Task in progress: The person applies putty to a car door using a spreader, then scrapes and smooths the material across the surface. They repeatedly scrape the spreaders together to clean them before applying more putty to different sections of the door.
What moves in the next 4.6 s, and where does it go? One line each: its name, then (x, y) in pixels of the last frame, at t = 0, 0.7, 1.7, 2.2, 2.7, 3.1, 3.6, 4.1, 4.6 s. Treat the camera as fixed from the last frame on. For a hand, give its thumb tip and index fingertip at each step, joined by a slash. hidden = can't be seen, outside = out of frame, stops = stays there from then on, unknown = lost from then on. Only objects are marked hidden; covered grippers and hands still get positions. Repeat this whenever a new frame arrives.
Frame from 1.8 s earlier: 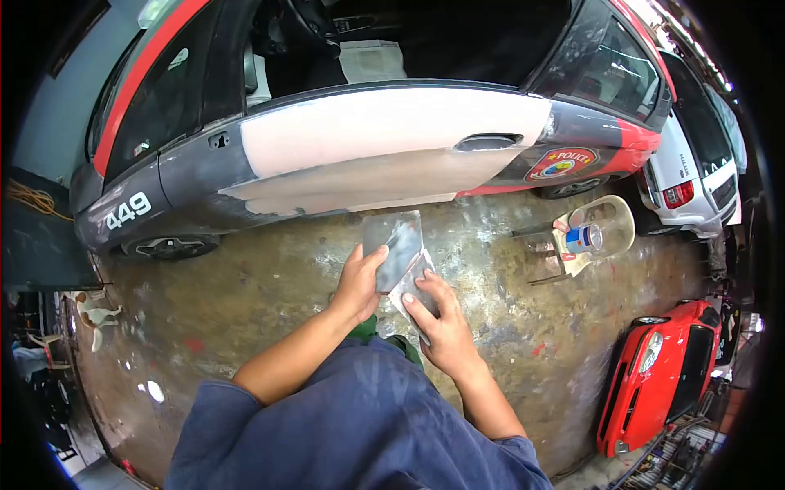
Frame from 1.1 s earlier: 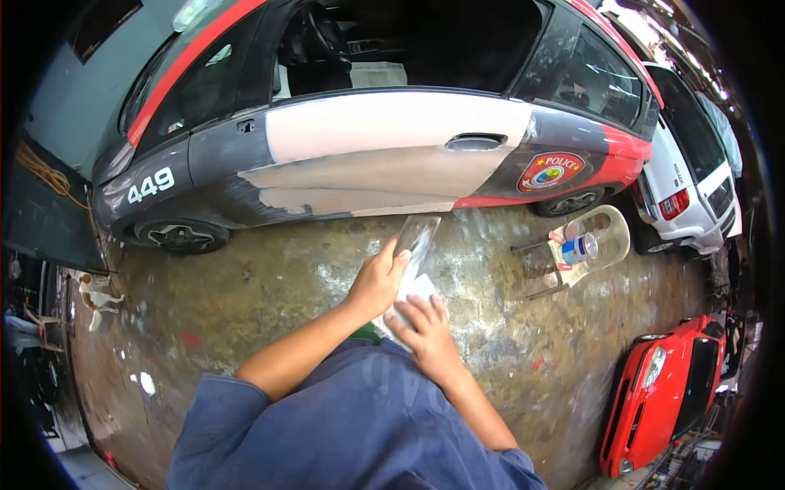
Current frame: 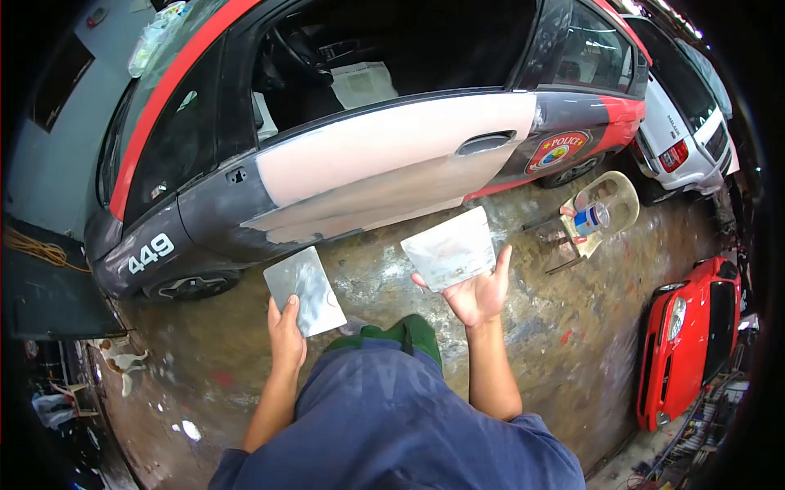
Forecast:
metal putty spreader: (304, 292) (256, 259) (262, 254) (268, 246) (270, 245) (268, 254) (251, 267) (247, 265) (247, 271)
metal putty spreader: (450, 249) (369, 135) (395, 191) (407, 121) (414, 158) (397, 186) (331, 144) (347, 174) (355, 235)
left hand: (292, 298)/(290, 281) (242, 265)/(239, 255) (251, 258)/(249, 250) (255, 249)/(254, 242) (258, 248)/(258, 241) (256, 257)/(255, 250) (239, 272)/(240, 264) (237, 270)/(237, 261) (235, 275)/(239, 269)
right hand: (507, 245)/(462, 221) (363, 155)/(364, 129) (380, 210)/(384, 188) (403, 139)/(403, 115) (402, 179)/(403, 156) (382, 206)/(385, 180) (326, 162)/(326, 136) (335, 194)/(334, 169) (367, 226)/(358, 223)

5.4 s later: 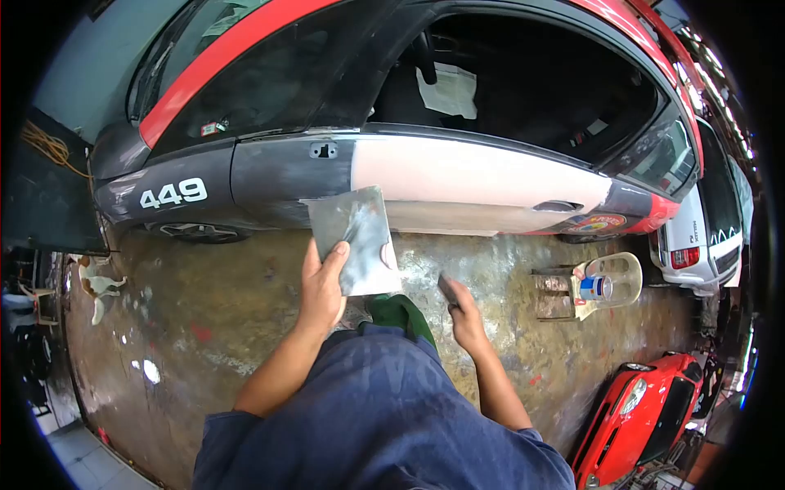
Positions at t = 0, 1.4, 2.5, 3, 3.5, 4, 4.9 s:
metal putty spreader: (353, 241) (269, 230) (370, 229) (486, 224) (482, 235) (477, 230) (395, 232)
metal putty spreader: (448, 292) (422, 162) (468, 263) (506, 274) (591, 200) (571, 199) (515, 187)
left hand: (342, 244)/(342, 228) (255, 235)/(256, 218) (357, 222)/(364, 215) (479, 219)/(479, 204) (479, 231)/(469, 217) (475, 227)/(464, 213) (384, 228)/(381, 214)
right hand: (448, 310)/(445, 281) (407, 178)/(421, 152) (466, 279)/(476, 258) (503, 289)/(507, 268) (597, 200)/(605, 199) (579, 198)/(589, 194) (525, 184)/(540, 174)

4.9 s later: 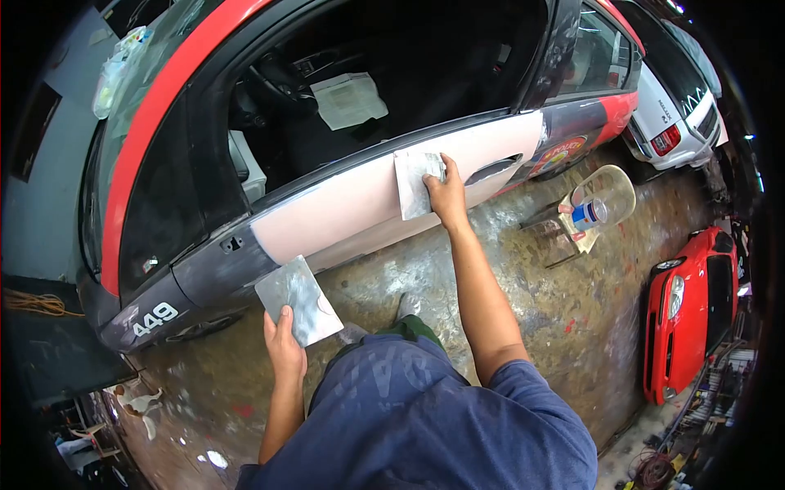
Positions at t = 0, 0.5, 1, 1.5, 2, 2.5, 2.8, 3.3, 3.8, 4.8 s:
metal putty spreader: (299, 303) (268, 326) (285, 295) (325, 280) (330, 248) (339, 229) (337, 231) (330, 240) (322, 245) (329, 243)
metal putty spreader: (420, 184) (353, 210) (317, 320) (434, 296) (481, 170) (486, 152) (464, 156) (437, 164) (481, 161) (461, 157)
left hand: (285, 307)/(282, 292) (253, 331)/(252, 316) (276, 300)/(285, 283) (311, 283)/(316, 258) (317, 253)/(315, 229) (327, 233)/(322, 214) (325, 236)/(321, 216) (318, 244)/(313, 222) (311, 249)/(306, 228) (317, 248)/(313, 227)
right hand: (427, 176)/(442, 155) (360, 201)/(373, 173) (338, 340)/(306, 325) (451, 315)/(433, 296) (487, 158)/(485, 152) (488, 138)/(485, 135) (469, 143)/(469, 140) (442, 150)/(445, 139) (486, 151)/(484, 146) (466, 141)/(464, 137)

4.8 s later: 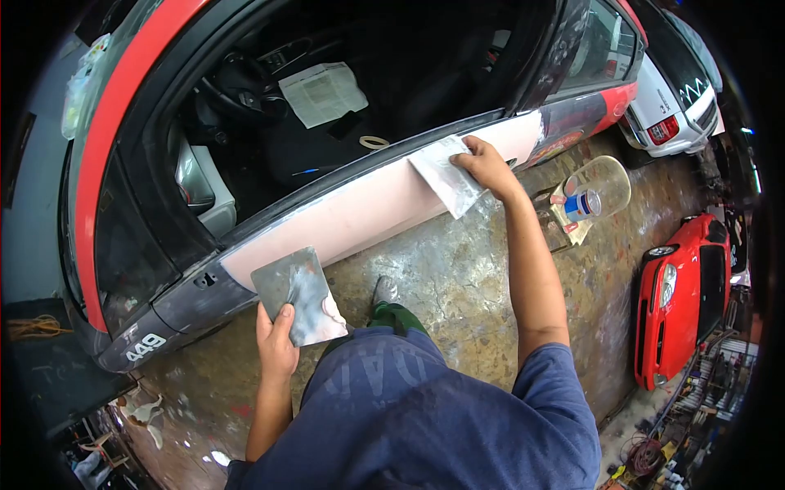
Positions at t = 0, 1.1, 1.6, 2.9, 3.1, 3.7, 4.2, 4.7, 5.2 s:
metal putty spreader: (299, 298) (296, 320) (381, 375) (470, 479) outside (441, 427) (499, 343) (475, 289) (445, 258)
metal putty spreader: (448, 175) (392, 296) (431, 383) (498, 451) (518, 477) (549, 416) (600, 373) (585, 250) (522, 187)
left hand: (287, 306)/(281, 278) (284, 327)/(285, 307) (373, 378)/(376, 359) (464, 484)/(464, 469) outside/(476, 485) (435, 433)/(434, 424) (495, 344)/(490, 341) (472, 286)/(467, 282) (444, 255)/(441, 254)
right hand: (454, 158)/(451, 150) (399, 309)/(401, 289) (438, 402)/(427, 387) (500, 457)/(493, 458) (510, 480)/(508, 485) (561, 422)/(558, 404) (627, 380)/(617, 355) (584, 272)/(585, 243) (508, 200)/(516, 188)

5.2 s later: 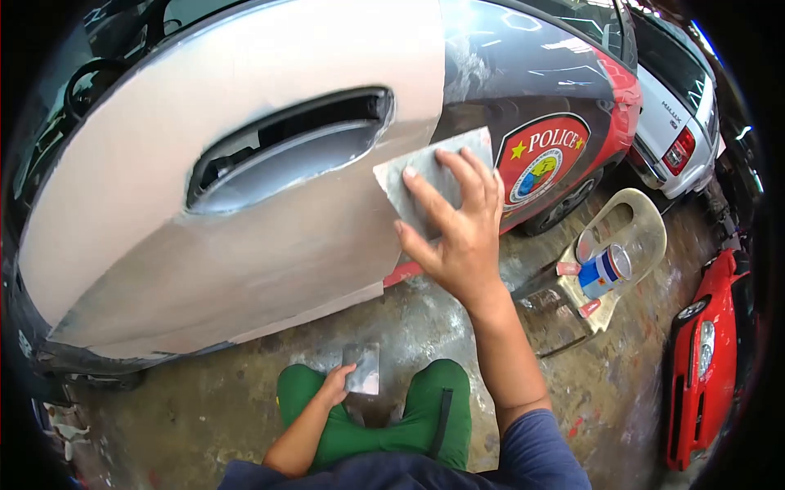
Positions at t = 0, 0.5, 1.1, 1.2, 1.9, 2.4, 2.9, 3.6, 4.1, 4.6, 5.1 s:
metal putty spreader: (362, 369) (354, 359) (356, 361) (356, 362) (356, 361) (360, 361) (361, 362) (362, 361) (361, 360) (365, 332) (377, 332)
metal putty spreader: (435, 180) (436, 177) (440, 174) (440, 169) (422, 169) (429, 181) (407, 211) (425, 171) (405, 242) (397, 375) (407, 344)
left hand: (356, 364)/(359, 362) (348, 356)/(349, 353) (351, 358)/(354, 353) (351, 358)/(354, 353) (353, 357)/(352, 354) (354, 358)/(357, 354) (356, 359)/(360, 357) (358, 359)/(363, 356) (355, 358)/(359, 355) (358, 337)/(361, 321) (368, 350)/(366, 332)
right hand: (405, 228)/(409, 178) (398, 203)/(405, 165) (402, 202)/(412, 162) (400, 193)/(413, 152) (387, 200)/(397, 160) (394, 212)/(408, 167) (381, 241)/(386, 207) (387, 200)/(404, 156) (381, 269)/(388, 239) (402, 415)/(387, 386) (400, 375)/(398, 347)

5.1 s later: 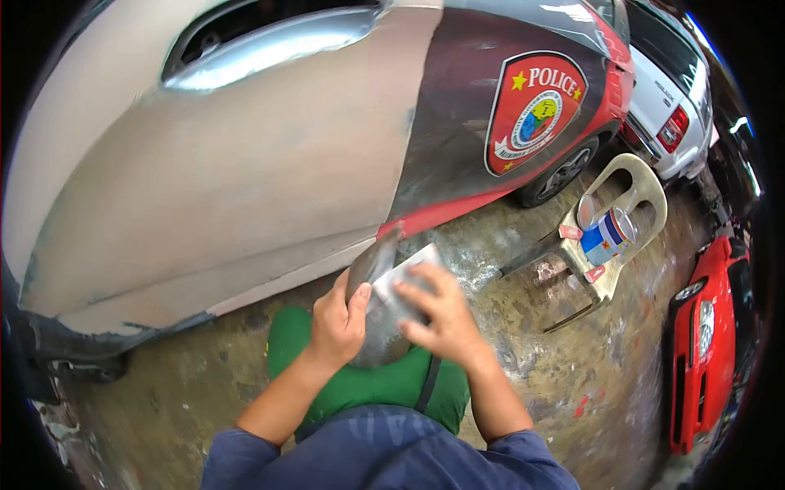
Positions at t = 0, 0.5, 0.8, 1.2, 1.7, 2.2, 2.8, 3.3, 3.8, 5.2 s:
metal putty spreader: (373, 263) (347, 307) (346, 317) (347, 317) (349, 318) (350, 321) (349, 321) (348, 283) (375, 274) (353, 323)
metal putty spreader: (410, 283) (423, 136) (412, 166) (405, 156) (408, 127) (397, 202) (392, 181) (450, 269) (420, 294) (407, 82)
left hand: (361, 286)/(359, 265) (343, 311)/(339, 303) (341, 319)/(339, 313) (342, 319)/(339, 314) (345, 318)/(342, 314) (346, 320)/(343, 315) (344, 321)/(343, 316) (336, 287)/(337, 273) (369, 276)/(367, 260) (348, 322)/(345, 317)
right hand: (402, 325)/(398, 287) (394, 170)/(399, 130) (386, 198)/(391, 160) (375, 187)/(387, 147) (379, 167)/(392, 120) (373, 235)/(384, 199) (368, 215)/(379, 177) (480, 281)/(454, 253) (428, 319)/(406, 297) (378, 119)/(386, 70)

